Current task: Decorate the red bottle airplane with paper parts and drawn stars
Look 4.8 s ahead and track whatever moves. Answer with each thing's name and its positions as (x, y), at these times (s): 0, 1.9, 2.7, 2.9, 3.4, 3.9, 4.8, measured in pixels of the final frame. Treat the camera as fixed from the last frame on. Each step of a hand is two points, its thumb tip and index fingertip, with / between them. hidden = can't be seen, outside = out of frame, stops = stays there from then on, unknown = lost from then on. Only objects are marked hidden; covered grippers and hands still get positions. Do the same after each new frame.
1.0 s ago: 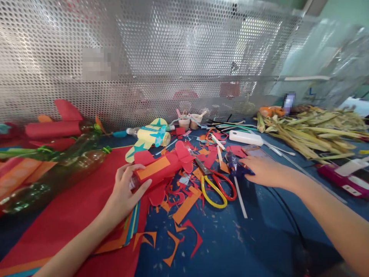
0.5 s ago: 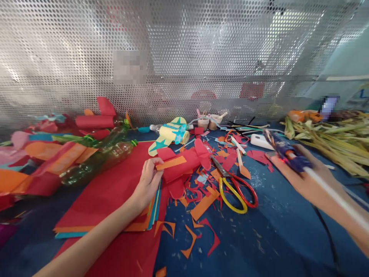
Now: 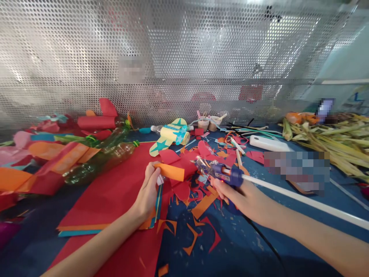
red bottle airplane: (181, 165) (184, 163) (178, 173) (175, 174) (174, 176) (175, 175) (177, 177)
orange paper strip: (170, 172) (165, 171) (156, 171) (155, 171) (154, 175) (157, 173) (157, 173)
blue hot glue gun: (224, 173) (227, 148) (206, 175) (197, 170) (192, 172) stops
left hand: (158, 167)/(161, 167) (156, 166)/(156, 168) (148, 169)/(149, 173) (147, 171)/(149, 173) (149, 171)/(150, 172) stops
right hand: (214, 181)/(222, 198) (215, 147)/(209, 148) (197, 182)/(201, 194) (188, 178)/(196, 189) (182, 180)/(194, 190) (181, 179)/(192, 190) (181, 178)/(185, 190)

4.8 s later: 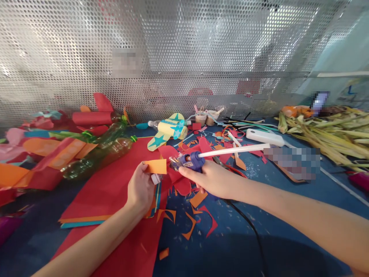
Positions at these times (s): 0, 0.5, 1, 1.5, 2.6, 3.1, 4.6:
red bottle airplane: (175, 169) (176, 168) (179, 166) (182, 164) (184, 166) stops
orange paper strip: (155, 166) (155, 166) (155, 166) (156, 165) (180, 157) (181, 162) (179, 161)
blue hot glue gun: (190, 162) (202, 157) (214, 152) (254, 165) stops
left hand: (149, 165)/(149, 164) (149, 164)/(149, 164) (149, 164)/(149, 164) (149, 163)/(149, 163) (159, 165)/(159, 164) (163, 164)/(162, 162) (170, 165)/(163, 162)
right hand: (178, 169)/(182, 181) (191, 164)/(207, 182) (200, 158)/(211, 174) (253, 175)/(256, 169) (189, 148)/(190, 148) (188, 152)/(188, 154) (191, 148)/(187, 152)

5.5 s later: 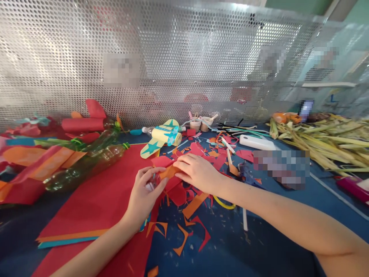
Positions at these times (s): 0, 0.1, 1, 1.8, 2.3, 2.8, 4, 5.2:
red bottle airplane: (175, 178) (174, 178) (177, 170) (178, 169) (175, 169) (177, 169) (178, 170) (180, 170)
orange paper strip: (169, 172) (169, 173) (172, 167) (170, 165) (169, 165) (170, 167) stops
blue hot glue gun: (247, 175) (247, 175) (247, 175) (247, 175) (247, 175) (247, 175) (257, 171) (180, 203)
left hand: (167, 178)/(164, 171) (167, 178)/(165, 170) (156, 175)/(155, 166) (156, 173)/(153, 161) (157, 172)/(152, 160) (166, 180)/(164, 166) (169, 181)/(166, 164) (167, 185)/(168, 165)
right hand: (175, 176)/(173, 168) (177, 175)/(175, 168) (204, 155)/(197, 152) (204, 159)/(200, 154) (204, 158)/(202, 152) (205, 155)/(200, 152) (259, 181)/(255, 173) (190, 208)/(185, 206)

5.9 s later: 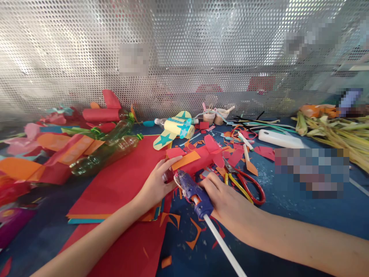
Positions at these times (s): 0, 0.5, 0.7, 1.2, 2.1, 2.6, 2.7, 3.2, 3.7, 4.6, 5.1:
blue hot glue gun: (195, 195) (192, 196) (193, 195) (204, 189) (203, 187) (213, 182) (213, 182) (205, 187) (191, 194) (208, 187) (243, 193)
right hand: (203, 200)/(199, 197) (203, 205)/(199, 202) (205, 202)/(201, 199) (215, 197)/(210, 201) (213, 192)/(208, 196) (225, 189)/(218, 192) (225, 189)/(219, 193) (219, 193)/(210, 194) (201, 202)/(199, 200) (223, 193)/(213, 196) (241, 194)/(236, 192)

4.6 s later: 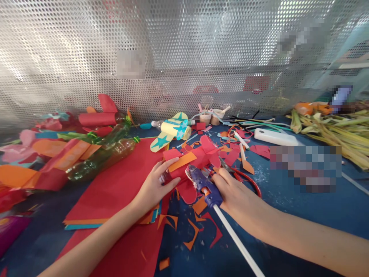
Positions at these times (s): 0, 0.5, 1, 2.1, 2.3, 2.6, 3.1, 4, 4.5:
blue hot glue gun: (204, 187) (237, 192) (267, 172) (262, 170) stops
left hand: (178, 176)/(178, 159) (177, 176)/(175, 157) (179, 173)/(175, 158) (175, 177)/(177, 163) (175, 178)/(177, 163) (171, 170)/(179, 165) stops
right hand: (219, 193)/(210, 196) (237, 193)/(232, 191) (275, 187)/(270, 177) (225, 157)/(215, 149) (224, 146)/(216, 137) (205, 177)/(192, 169) (202, 179)/(192, 169) (198, 183)/(186, 172) (202, 172)/(199, 168)

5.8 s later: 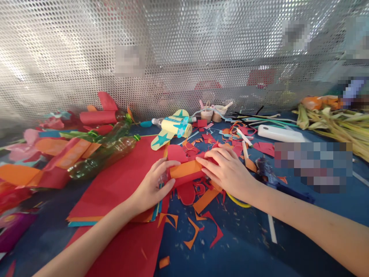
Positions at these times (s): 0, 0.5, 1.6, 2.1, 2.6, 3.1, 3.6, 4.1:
red bottle airplane: (190, 170) (190, 169) (188, 160) (189, 160) (189, 156) stops
orange paper strip: (186, 168) (185, 167) (181, 154) (182, 154) (181, 151) stops
left hand: (172, 176)/(179, 165) (170, 176)/(177, 165) (165, 172)/(167, 152) (165, 171)/(167, 154) (167, 168)/(163, 157) (167, 167)/(165, 155) (168, 167)/(164, 150) (170, 168)/(166, 152)
right hand: (204, 167)/(197, 159) (208, 163)/(203, 151) (221, 156)/(212, 144) (222, 156)/(213, 144) (222, 148)/(213, 138) stops

